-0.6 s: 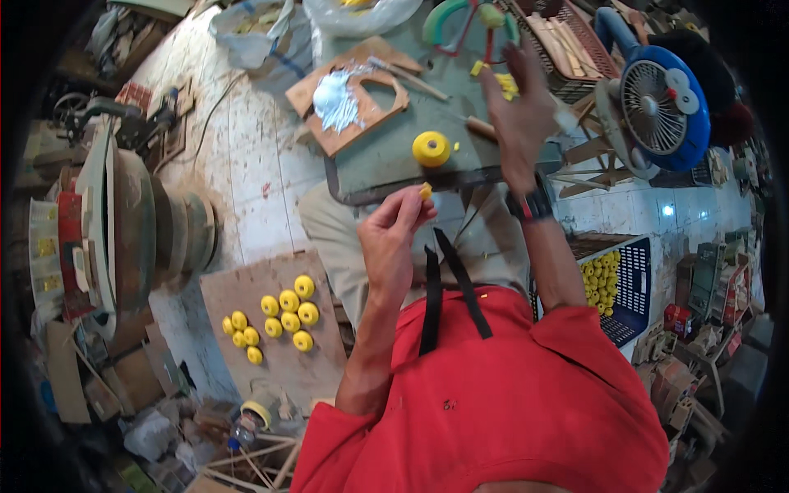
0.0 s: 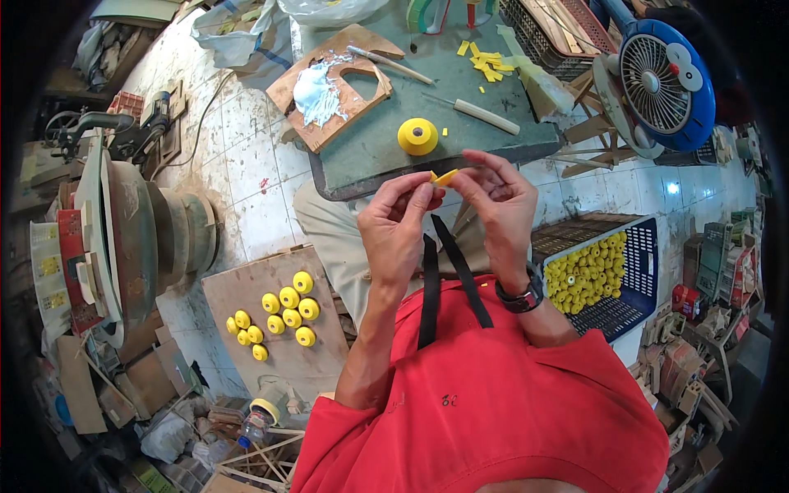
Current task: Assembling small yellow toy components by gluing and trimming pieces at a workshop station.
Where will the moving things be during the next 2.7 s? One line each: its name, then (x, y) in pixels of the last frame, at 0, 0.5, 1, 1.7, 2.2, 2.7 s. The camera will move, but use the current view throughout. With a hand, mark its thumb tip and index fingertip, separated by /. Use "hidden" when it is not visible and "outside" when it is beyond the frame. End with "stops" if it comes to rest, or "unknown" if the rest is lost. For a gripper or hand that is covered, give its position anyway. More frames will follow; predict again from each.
small yellow strip: (434, 177) (473, 111) (466, 114) stops
small yellow strip: (449, 176) (514, 153) (469, 182) (453, 189) (454, 194) (447, 194)
left hand: (428, 185)/(430, 172) (463, 100)/(465, 89) (464, 191)/(459, 176) (452, 193)/(450, 179) (447, 200)/(447, 186) (440, 196)/(436, 180)
right hand: (458, 180)/(463, 153) (527, 156)/(525, 144) (474, 188)/(475, 172) (467, 199)/(471, 160) (459, 199)/(475, 147) (461, 203)/(484, 153)

